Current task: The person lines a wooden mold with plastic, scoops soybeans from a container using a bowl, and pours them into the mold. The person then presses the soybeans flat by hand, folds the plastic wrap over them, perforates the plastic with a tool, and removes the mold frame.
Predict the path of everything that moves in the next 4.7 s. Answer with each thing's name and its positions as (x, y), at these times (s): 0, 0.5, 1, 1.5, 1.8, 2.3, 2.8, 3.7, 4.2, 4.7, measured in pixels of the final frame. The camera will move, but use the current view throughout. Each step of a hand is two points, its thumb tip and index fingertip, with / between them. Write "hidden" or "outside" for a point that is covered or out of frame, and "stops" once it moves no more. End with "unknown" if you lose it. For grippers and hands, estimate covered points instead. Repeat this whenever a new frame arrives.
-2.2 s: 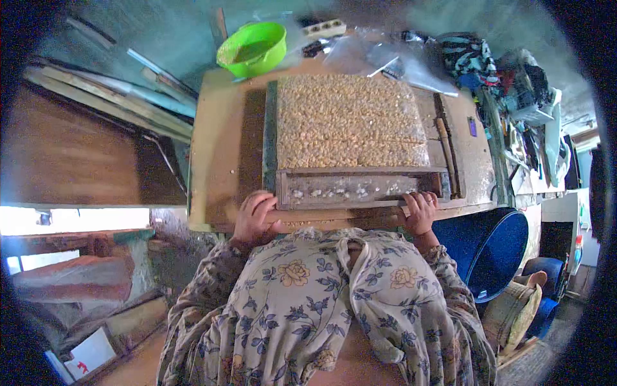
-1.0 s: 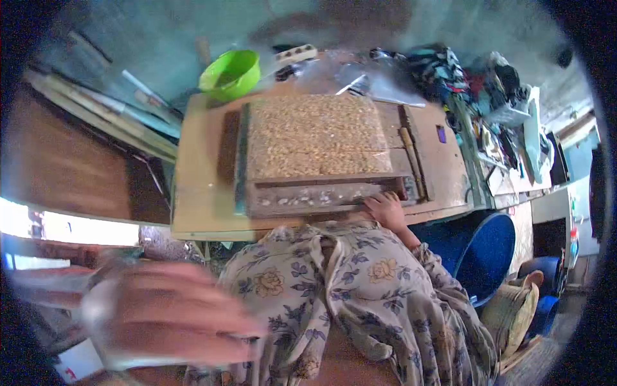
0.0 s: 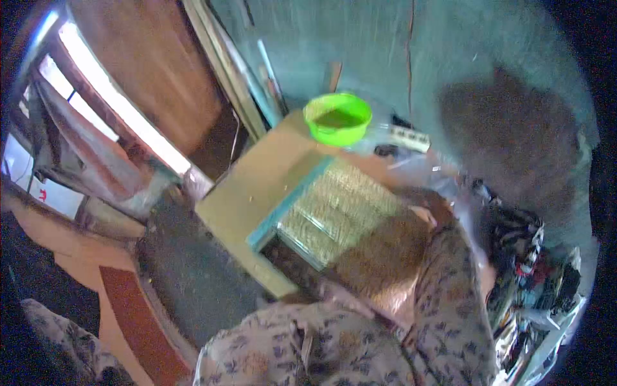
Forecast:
clear plastic sheet: (429, 179) (438, 184) (453, 162) (454, 154) (463, 139) (465, 151) (469, 187) (347, 209) (282, 162) (359, 218)
clear plastic sheet: hidden hidden hidden hidden hidden hidden hidden (378, 235) (448, 157) (450, 165)
left hand: (279, 328)/(279, 302) (264, 323)/(265, 293) (212, 325)/(215, 291) (180, 350)/(170, 314) (162, 377)/(137, 345) (242, 327)/(248, 308) (337, 250)/(344, 212) (304, 151)/(323, 141) (239, 147)/(257, 132) (324, 255)/(358, 204)
right hand: (411, 184)/(412, 175) (443, 183)/(447, 183) (469, 167)/(471, 163) (472, 150)/(471, 149) (487, 141)/(487, 138) (504, 142)/(503, 137) (501, 166)/(505, 165) (378, 233)/(378, 195) (446, 178)/(452, 162) (400, 235)/(373, 205)

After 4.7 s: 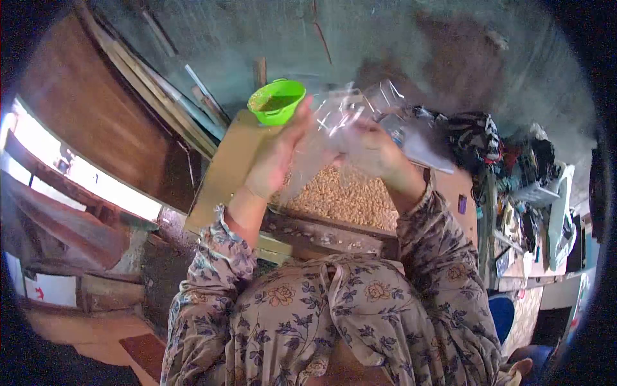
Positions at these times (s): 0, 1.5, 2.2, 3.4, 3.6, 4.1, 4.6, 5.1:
clear plastic sheet: (326, 130) (338, 213) (354, 250) (336, 258) (336, 248) (332, 239) (346, 233) (330, 241)
left hand: (314, 162)/(322, 126) (258, 184)/(259, 183) (317, 247)/(328, 204) (274, 225)/(273, 229) (278, 215)/(275, 218) (276, 185)/(276, 188) (254, 229)/(250, 223) (274, 209)/(271, 209)
right hand: (358, 126)/(331, 118) (440, 242)/(439, 246) (406, 254)/(407, 251) (407, 266)/(405, 268) (407, 249)/(406, 253) (399, 252)/(405, 236) (431, 265)/(433, 261) (405, 238)/(406, 229)

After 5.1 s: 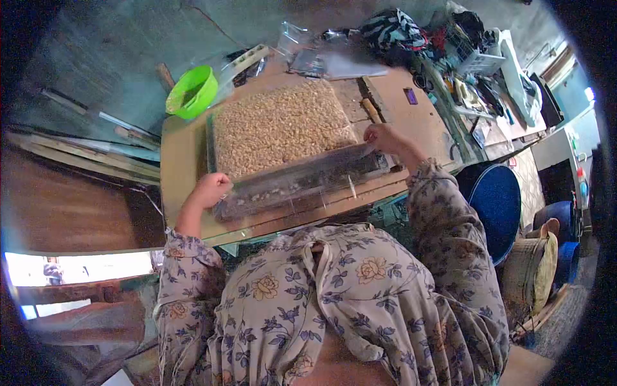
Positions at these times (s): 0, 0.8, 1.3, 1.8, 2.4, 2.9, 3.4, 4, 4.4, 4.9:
clear plastic sheet: (299, 185) (301, 184) (301, 185) (301, 183) (301, 182) (306, 180) (309, 178) (306, 178) (304, 180) (296, 180)
flat wooden stick: (372, 114) (372, 114) (372, 114) (372, 114) (372, 114) (372, 114) (378, 124) (378, 119) (344, 162) (373, 157)
left hand: (231, 185)/(229, 186) (233, 215)/(223, 191) (236, 226)/(223, 197) (235, 227)/(223, 197) (241, 218)/(237, 200) (253, 215)/(244, 199) (313, 198)/(307, 183) (246, 208)/(235, 183) (247, 207)/(233, 182) (240, 205)/(223, 179)
right hand: (369, 147)/(366, 139) (377, 175)/(375, 157) (386, 172)/(373, 158) (387, 170)/(373, 159) (377, 163)/(376, 163) (395, 143)/(391, 139) (390, 154)/(394, 151) (392, 148)/(392, 148) (369, 197)/(369, 192) (382, 182)/(381, 179)

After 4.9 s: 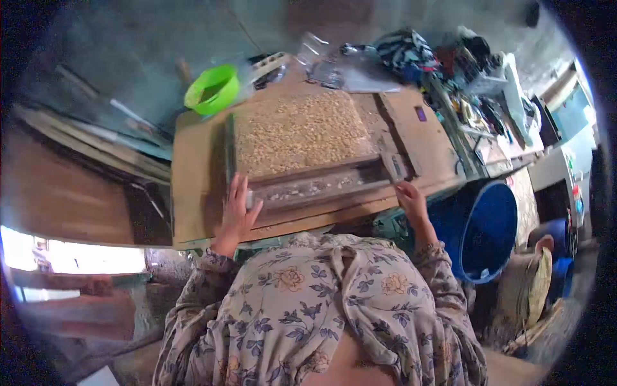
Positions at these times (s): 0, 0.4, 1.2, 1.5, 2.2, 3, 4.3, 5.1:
green plastic colander bowl: (212, 90) (210, 90) (281, 17) (479, 248) (487, 275) (474, 229) (498, 230) (513, 231)
flat wooden stick: (389, 166) (385, 148) stops
left hand: (261, 203)/(246, 175) (196, 104)/(202, 109) (283, 65)/(277, 59) (452, 263)/(450, 264) (473, 273)/(468, 273) (474, 197)/(472, 189) (475, 196)/(474, 188) (503, 230)/(503, 230)
right hand: (397, 190)/(395, 187) (419, 205)/(425, 198) (422, 264)/(431, 257) (473, 293)/(469, 280) (486, 294)/(481, 289) (473, 228)/(478, 231) (505, 244)/(498, 237) (526, 243)/(520, 237)

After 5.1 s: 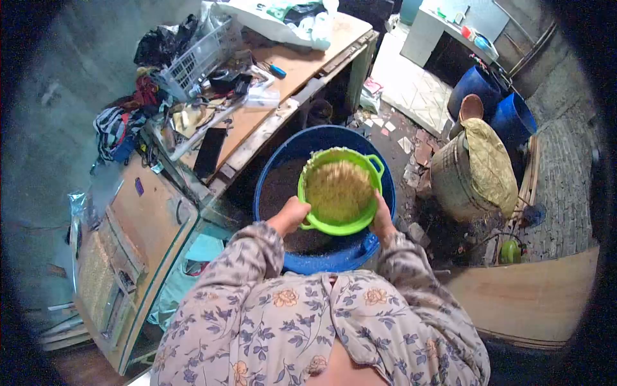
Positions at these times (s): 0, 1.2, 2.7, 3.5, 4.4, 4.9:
green plastic colander bowl: (340, 191) (198, 295) (104, 336) (95, 345) (94, 357) (98, 354)
left hand: (310, 211)/(316, 207) (165, 321)/(183, 306) (102, 347)/(108, 335) (93, 356)/(96, 344) (93, 365)/(98, 356) (96, 363)/(101, 354)
right hand: (377, 190)/(363, 185) (239, 314)/(234, 229) (95, 337)/(103, 306) (89, 341)/(92, 314) (86, 353)/(88, 330) (91, 351)/(94, 327)

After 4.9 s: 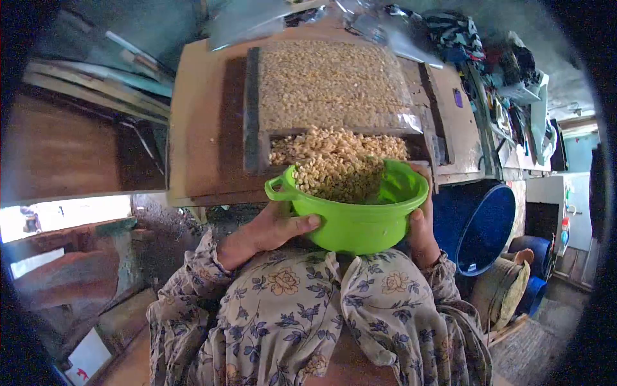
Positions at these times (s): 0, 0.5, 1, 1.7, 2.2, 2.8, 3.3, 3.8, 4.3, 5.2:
green plastic colander bowl: (353, 203) (417, 195) (445, 178) (336, 104) (281, 92) (228, 96) (193, 130) (199, 123) stops
left hand: (320, 217)/(322, 194) (399, 203)/(392, 195) (394, 160)/(401, 162) (301, 123)/(288, 98) (255, 109)/(244, 94) (215, 119)/(188, 108) (180, 156)/(182, 150) (187, 154)/(188, 159) (214, 169)/(181, 176) (212, 167)/(191, 168)
right hand: (416, 210)/(413, 164) (467, 203)/(459, 169) (474, 216)/(483, 167) (337, 101)/(333, 97) (275, 76)/(257, 84) (307, 43)/(289, 48) (285, 140)/(282, 137) (296, 141)/(292, 129) (287, 149)/(283, 146) (344, 155)/(340, 150)

